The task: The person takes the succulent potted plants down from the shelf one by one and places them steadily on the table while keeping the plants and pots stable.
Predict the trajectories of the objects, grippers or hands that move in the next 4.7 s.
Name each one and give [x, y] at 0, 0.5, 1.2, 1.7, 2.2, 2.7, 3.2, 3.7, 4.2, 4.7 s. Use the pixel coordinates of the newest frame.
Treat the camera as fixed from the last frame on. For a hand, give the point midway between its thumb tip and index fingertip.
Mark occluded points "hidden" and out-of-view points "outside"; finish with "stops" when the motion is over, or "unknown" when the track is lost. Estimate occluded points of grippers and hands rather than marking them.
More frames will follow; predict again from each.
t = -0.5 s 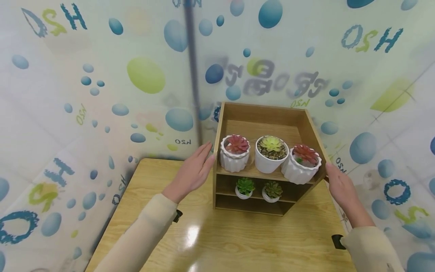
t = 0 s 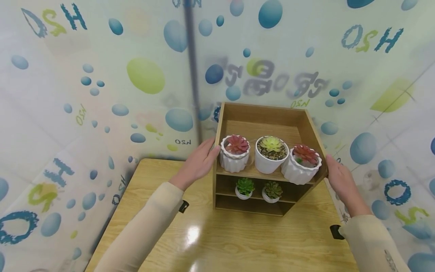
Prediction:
wooden tiered shelf: [264, 157] [264, 157] [264, 157] [264, 157] [264, 157] [264, 157] [264, 156] [257, 157] [249, 156] [243, 154]
red succulent in ribbed white pot: [235, 153] [235, 153] [235, 153] [235, 153] [235, 153] [235, 153] [235, 153] [227, 154] [218, 153] [212, 151]
light green succulent in smooth white pot: [271, 154] [271, 154] [271, 154] [271, 154] [271, 154] [271, 154] [271, 154] [263, 155] [253, 154] [247, 151]
left hand: [214, 140] [214, 134] [214, 134] [214, 134] [214, 134] [214, 135] [214, 135] [206, 136] [197, 136] [191, 135]
right hand: [321, 157] [320, 154] [320, 156] [319, 156] [319, 156] [319, 155] [318, 157] [314, 165] [302, 161] [298, 159]

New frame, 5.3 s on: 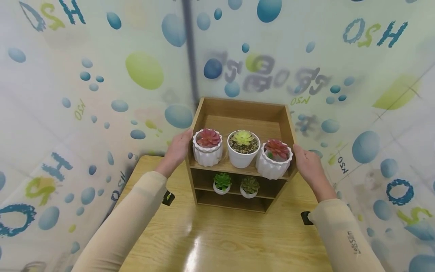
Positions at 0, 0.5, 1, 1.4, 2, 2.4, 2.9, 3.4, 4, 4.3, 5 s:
red succulent in ribbed white pot: [207, 147] [207, 147] [207, 147] [207, 147] [207, 147] [209, 147] [209, 147] [209, 147] [209, 149] [209, 151] [206, 156]
left hand: [187, 130] [187, 130] [187, 130] [187, 127] [199, 131] [208, 137] [210, 141] [210, 143] [209, 145] [209, 147] [208, 153]

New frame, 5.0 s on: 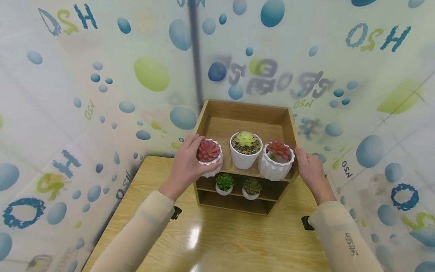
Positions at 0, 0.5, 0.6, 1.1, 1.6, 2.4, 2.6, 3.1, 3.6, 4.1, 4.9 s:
red succulent in ribbed white pot: [209, 156] [208, 161] [208, 162] [205, 168] [203, 174] [200, 184] [198, 187] [198, 194] [200, 199] [201, 203] [200, 206]
left hand: [211, 153] [210, 159] [209, 160] [206, 166] [204, 171] [201, 182] [200, 185] [199, 192] [200, 198] [202, 202] [200, 206]

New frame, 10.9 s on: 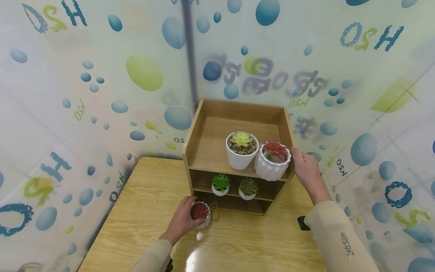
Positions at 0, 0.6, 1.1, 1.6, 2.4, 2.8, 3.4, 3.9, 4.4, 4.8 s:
left hand: [198, 210] [200, 206] [203, 201] [205, 192] [212, 182] [216, 179] [222, 168] [226, 160] [232, 150] [235, 146]

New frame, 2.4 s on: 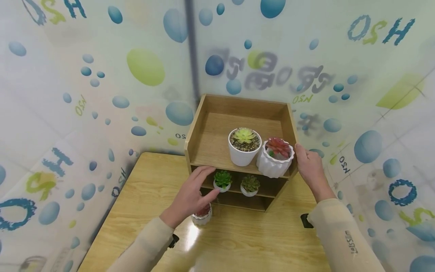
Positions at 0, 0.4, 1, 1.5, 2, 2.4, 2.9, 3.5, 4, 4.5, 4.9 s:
light green succulent in smooth white pot: [244, 146] [244, 146] [244, 146] [244, 146] [244, 146] [244, 146] [244, 146] [244, 146] [241, 146] [238, 148] [236, 151]
left hand: [214, 179] [218, 176] [225, 165] [228, 157] [234, 147] [237, 143] [239, 141] [241, 142] [238, 142] [235, 144] [233, 147]

